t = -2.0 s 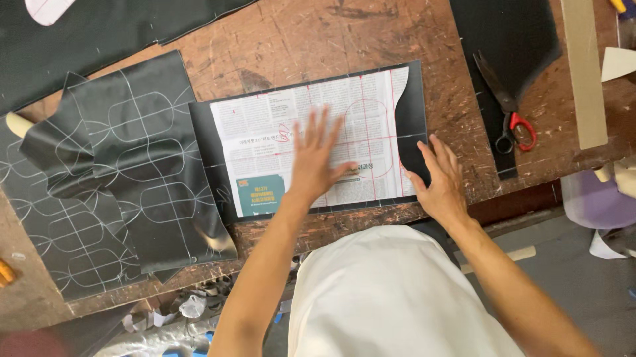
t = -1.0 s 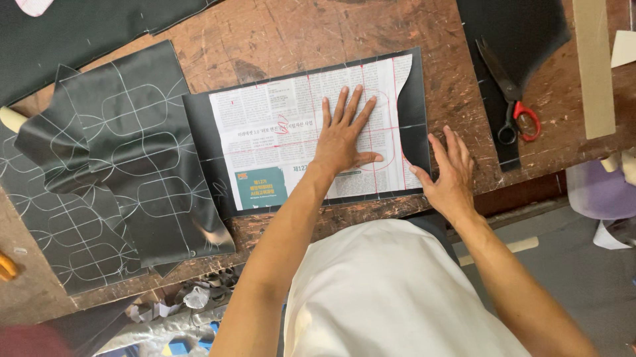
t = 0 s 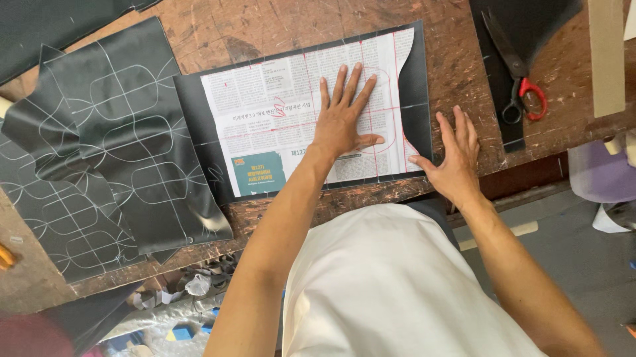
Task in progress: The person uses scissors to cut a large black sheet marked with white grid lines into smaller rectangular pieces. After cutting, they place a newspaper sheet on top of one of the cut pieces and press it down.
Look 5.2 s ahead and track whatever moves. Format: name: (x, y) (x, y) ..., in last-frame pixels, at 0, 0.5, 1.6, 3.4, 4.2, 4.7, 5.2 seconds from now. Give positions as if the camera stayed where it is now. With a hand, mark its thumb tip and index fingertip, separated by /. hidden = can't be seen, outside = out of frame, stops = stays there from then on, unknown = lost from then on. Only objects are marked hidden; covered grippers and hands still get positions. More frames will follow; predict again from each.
left hand: (380, 150)/(372, 76) (380, 150)/(374, 77) (393, 155)/(388, 83) (396, 154)/(396, 79) (391, 160)/(390, 82) stops
right hand: (411, 160)/(440, 114) (413, 160)/(440, 114) (414, 164)/(438, 116) outside (526, 21)/outside (560, 55)/(609, 13) unknown

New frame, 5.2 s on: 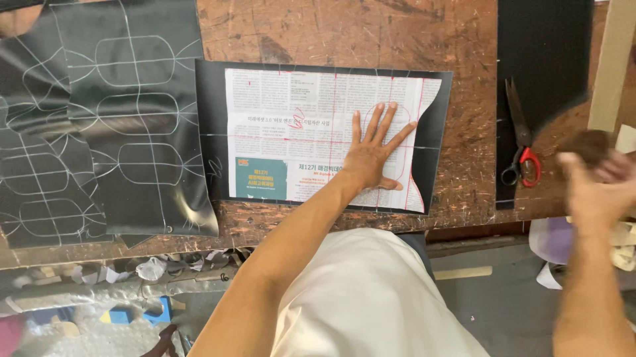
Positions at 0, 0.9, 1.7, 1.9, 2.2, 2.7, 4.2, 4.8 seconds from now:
left hand: (397, 195)/(413, 122) (400, 195)/(398, 109) (269, 157)/(230, 119) (263, 156)/(221, 117) (263, 155)/(227, 113) (236, 142)/(203, 112) (233, 140)/(202, 120) (233, 141)/(202, 121)

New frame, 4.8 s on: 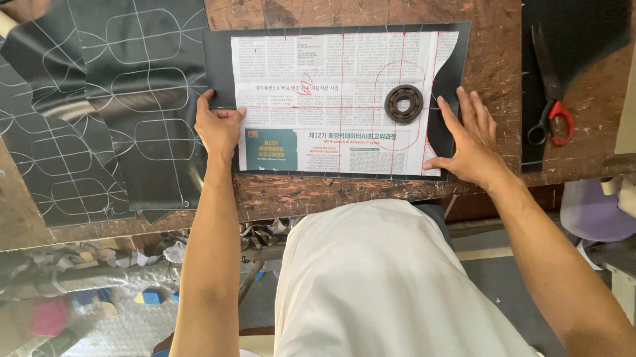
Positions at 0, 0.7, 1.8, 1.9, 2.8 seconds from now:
right hand: (423, 171)/(441, 100) (424, 171)/(442, 100) (424, 172)/(442, 100) (424, 172)/(442, 100) (455, 140)/(481, 80)

